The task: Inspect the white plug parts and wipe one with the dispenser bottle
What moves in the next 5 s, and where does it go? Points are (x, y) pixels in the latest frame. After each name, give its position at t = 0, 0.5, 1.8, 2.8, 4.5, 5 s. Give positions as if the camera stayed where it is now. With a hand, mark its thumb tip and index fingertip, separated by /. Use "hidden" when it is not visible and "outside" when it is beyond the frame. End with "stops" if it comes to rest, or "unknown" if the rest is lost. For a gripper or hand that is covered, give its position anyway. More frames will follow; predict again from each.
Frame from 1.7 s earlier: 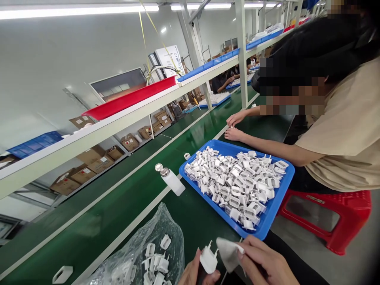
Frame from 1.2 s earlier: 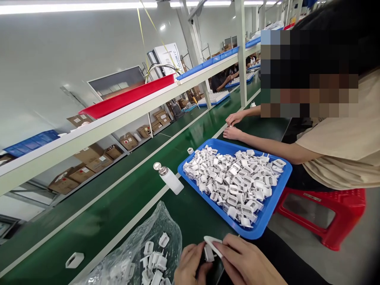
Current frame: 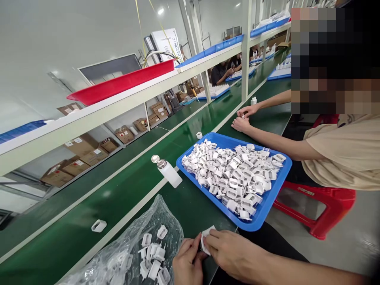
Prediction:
white wiping cloth: (207, 239) (209, 246) (207, 231) (206, 233) (208, 228) (221, 218)
left hand: (196, 254)/(204, 234) (194, 253)/(202, 234) (202, 247)/(197, 235) (201, 249)/(200, 235) (201, 249)/(199, 236) (161, 205)/(153, 197)
right hand: (214, 264)/(211, 256) (212, 266)/(208, 255) (213, 239)/(213, 244) (207, 246)/(209, 242) (209, 237)/(212, 242) (224, 203)/(218, 203)

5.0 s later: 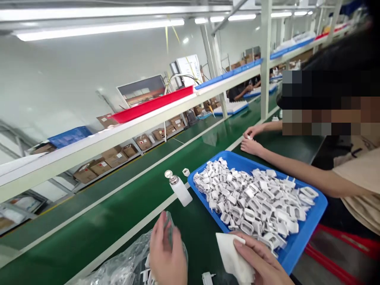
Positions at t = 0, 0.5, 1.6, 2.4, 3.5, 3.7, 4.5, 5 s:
white wiping cloth: (233, 256) (236, 227) (232, 216) (229, 214) (215, 266) (208, 276) (213, 282) (210, 276)
dispenser bottle with metal cap: (180, 191) (180, 189) (194, 191) (193, 195) (186, 194) stops
left hand: (170, 224)/(163, 213) (183, 184)/(177, 181) (191, 199)/(211, 177) (196, 199)/(203, 182) (205, 278)/(188, 256) (203, 284)/(204, 274) outside/(196, 257) outside/(197, 257)
right hand: (238, 239)/(230, 236) (238, 216)/(242, 230) (235, 202)/(239, 206) (232, 203)/(234, 205) outside/(209, 268) outside/(205, 271) outside outside

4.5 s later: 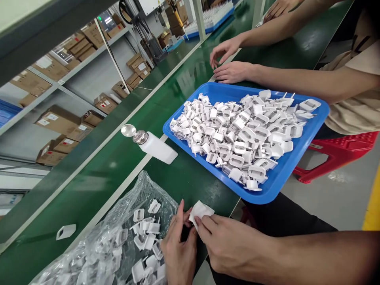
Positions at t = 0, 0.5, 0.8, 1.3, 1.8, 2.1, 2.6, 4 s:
white wiping cloth: (201, 213) (197, 210) (199, 214) (195, 215) (193, 208) (195, 211) (197, 214) (200, 219)
left hand: (189, 221)/(182, 201) (190, 222)/(182, 200) (190, 221)/(181, 200) (189, 222)/(184, 201) (190, 222)/(182, 203) (196, 220)/(181, 202) (195, 223)/(185, 205) (192, 225)/(193, 206)
right hand: (206, 248)/(205, 239) (205, 240)/(207, 235) (209, 244)/(208, 239) (204, 245)/(208, 243) (199, 226)/(200, 228) (202, 211)/(203, 224) (201, 214)/(198, 219) (202, 219)/(202, 224)

